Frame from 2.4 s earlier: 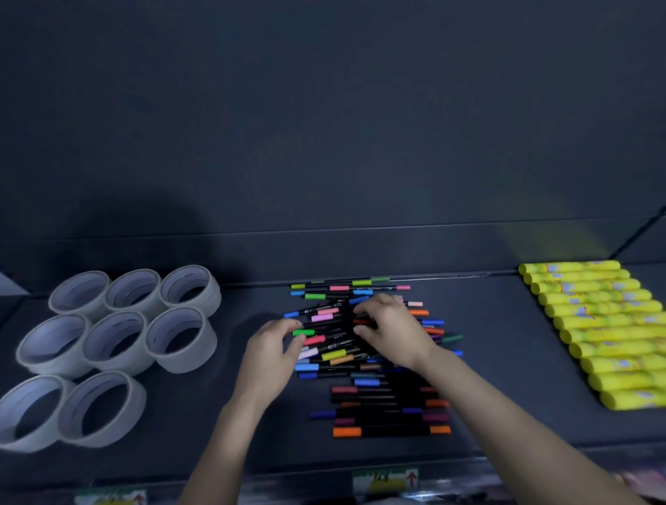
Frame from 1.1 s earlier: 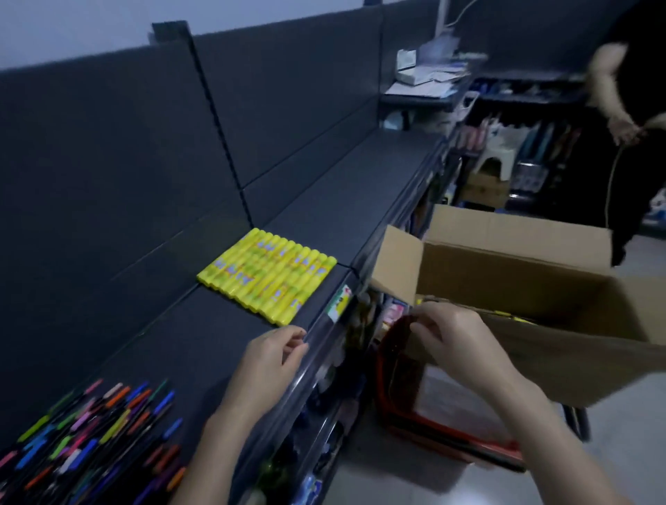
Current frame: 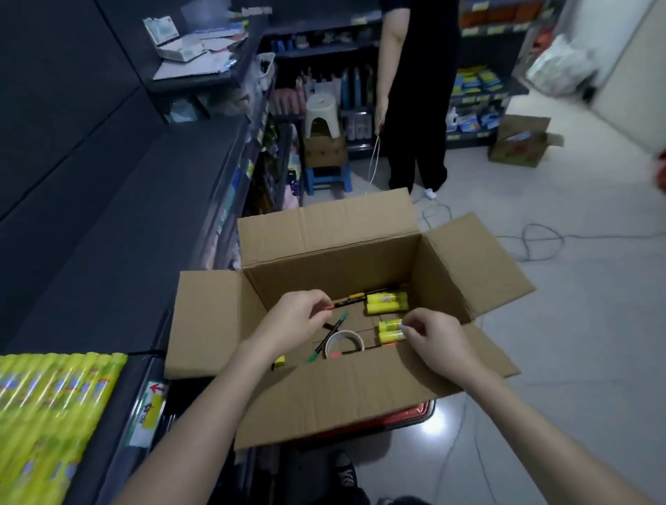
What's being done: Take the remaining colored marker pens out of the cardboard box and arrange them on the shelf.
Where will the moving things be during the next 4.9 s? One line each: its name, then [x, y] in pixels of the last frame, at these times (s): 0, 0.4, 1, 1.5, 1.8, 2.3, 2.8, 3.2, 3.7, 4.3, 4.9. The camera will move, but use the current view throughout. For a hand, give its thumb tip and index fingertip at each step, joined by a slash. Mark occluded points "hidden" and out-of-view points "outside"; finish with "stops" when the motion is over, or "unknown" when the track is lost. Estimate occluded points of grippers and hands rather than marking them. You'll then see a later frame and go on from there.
open cardboard box: [338, 318] [330, 310] [343, 286] [348, 286] [338, 288] [334, 292] stops
bunch of yellow glue sticks: [386, 303] [386, 303] [400, 306] [395, 311] [373, 300] [313, 292] [273, 290] [259, 286] [206, 300] [206, 300] [196, 305]
bunch of yellow glue sticks: [390, 333] [390, 333] [390, 333] [390, 333] [390, 333] [393, 334] [391, 337] [370, 311] [295, 332] [277, 334] [279, 329]
left hand: [330, 309]/[332, 305] [355, 311]/[356, 308] [400, 320]/[399, 297] [384, 324]/[391, 299] [373, 320]/[369, 300] [320, 314]/[311, 297] [284, 310]/[271, 288] [276, 300]/[262, 285] [225, 310]/[200, 301] [226, 306]/[203, 301] [218, 313]/[194, 303]
right hand: [405, 325]/[404, 325] [420, 306]/[419, 306] [423, 306]/[428, 311] [422, 308]/[427, 309] [421, 308]/[427, 310] [405, 327]/[397, 322] [398, 349]/[388, 325] [363, 320]/[364, 309] [282, 325]/[293, 326] [267, 337]/[279, 330] [263, 327]/[264, 328]

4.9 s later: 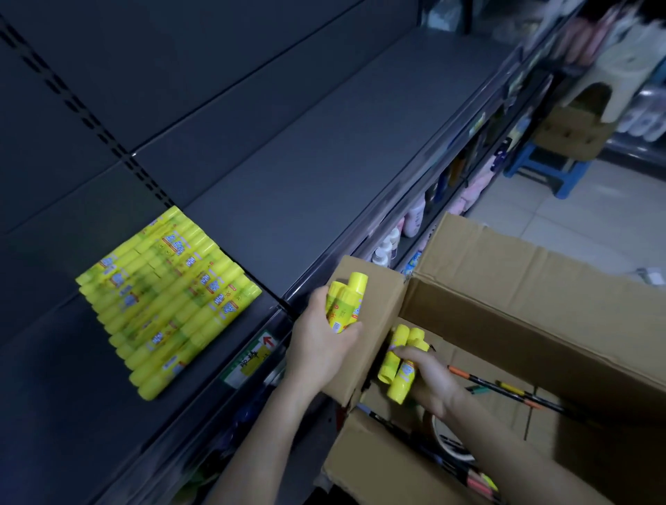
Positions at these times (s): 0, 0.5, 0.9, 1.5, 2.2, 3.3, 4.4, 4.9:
bunch of yellow glue sticks: [344, 303] [257, 348] [169, 385] [159, 388] [107, 340] [87, 266] [59, 267] [35, 289]
bunch of yellow glue sticks: [404, 362] [421, 340] [272, 314] [216, 333] [177, 286] [129, 236] [107, 227] [89, 244]
left hand: [359, 321]/[342, 290] [278, 356]/[253, 324] [186, 391]/[162, 350] [179, 389]/[145, 353] [132, 349]/[104, 312] [118, 281]/[83, 261] [99, 285]/[72, 270] [222, 298]/[226, 281]
right hand: [390, 353]/[388, 347] [399, 334]/[393, 305] [261, 315]/[267, 288] [252, 305]/[218, 297] [208, 304]/[203, 269] [150, 250]/[136, 209] [160, 225]/[164, 213] [307, 276]/[300, 274]

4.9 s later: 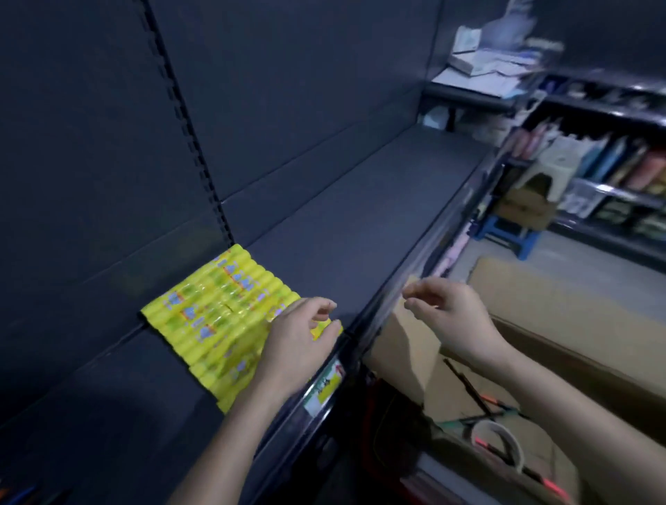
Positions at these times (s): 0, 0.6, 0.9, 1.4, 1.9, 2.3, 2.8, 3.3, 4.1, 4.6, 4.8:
thin white tape roll: [495, 447] [495, 447] [495, 447] [501, 451] [498, 453] [481, 390] [476, 394] [474, 391] [487, 361] [444, 367] [355, 441]
bunch of markers with orange, pink and yellow caps: hidden [526, 419] [526, 419] [526, 419] [526, 419] [529, 430] [520, 473] [501, 478] [538, 397] [502, 370] [428, 405]
left hand: [334, 320]/[335, 306] [519, 392]/[518, 369] [538, 431]/[528, 406] [517, 475]/[503, 471] [502, 453]/[500, 456] [491, 392]/[494, 399] [485, 401]/[487, 405] [485, 400]/[483, 401] [504, 372]/[501, 369] [464, 390]/[458, 377] [379, 469]/[375, 449]
right hand: [407, 301]/[402, 299] [579, 417]/[568, 409] [601, 475]/[589, 462] [596, 478]/[586, 468] [567, 450]/[558, 433] [567, 440]/[549, 416] [531, 493]/[520, 461] [519, 495]/[500, 471] [539, 379]/[538, 389] [497, 358]/[497, 371] [413, 410]/[416, 429]

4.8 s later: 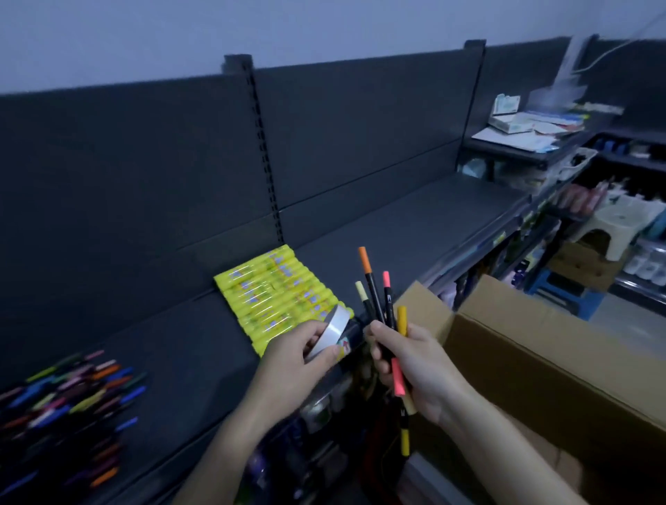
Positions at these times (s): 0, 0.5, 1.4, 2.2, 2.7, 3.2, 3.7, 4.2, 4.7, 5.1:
thin white tape roll: [328, 333] [15, 502] outside outside outside outside outside stops
bunch of markers with orange, pink and yellow caps: [390, 344] [138, 468] outside outside outside outside outside outside [14, 415] [24, 412]
left hand: [338, 348]/[340, 342] outside outside outside outside outside outside outside outside outside
right hand: [368, 324]/[368, 336] [114, 450]/[107, 472] outside outside outside outside outside outside [19, 416]/[34, 397] [55, 395]/[57, 390]

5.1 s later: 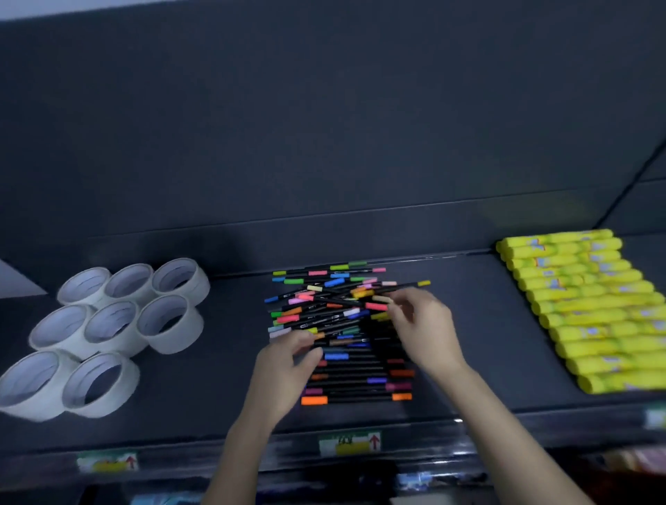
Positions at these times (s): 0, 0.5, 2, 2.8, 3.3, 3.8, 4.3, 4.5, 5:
left hand: [318, 346]/[318, 331] [389, 427]/[398, 419] outside outside outside outside outside outside outside
right hand: [393, 306]/[391, 302] [515, 504]/[506, 496] unknown

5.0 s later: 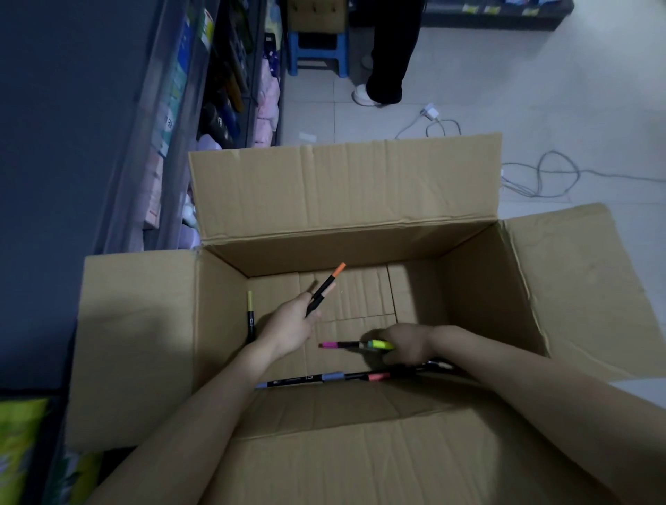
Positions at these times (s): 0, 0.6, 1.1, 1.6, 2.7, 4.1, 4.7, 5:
bunch of markers with orange, tan and green caps: [309, 309] [311, 294] [230, 397] hidden hidden hidden hidden hidden
bunch of markers with magenta, lime and teal caps: [398, 347] [411, 317] [410, 337] hidden outside outside outside outside
left hand: [320, 309]/[322, 303] [329, 284]/[325, 297] [261, 299]/[272, 315] unknown
right hand: [383, 357]/[381, 350] [371, 311]/[384, 320] [341, 316]/[359, 326] unknown

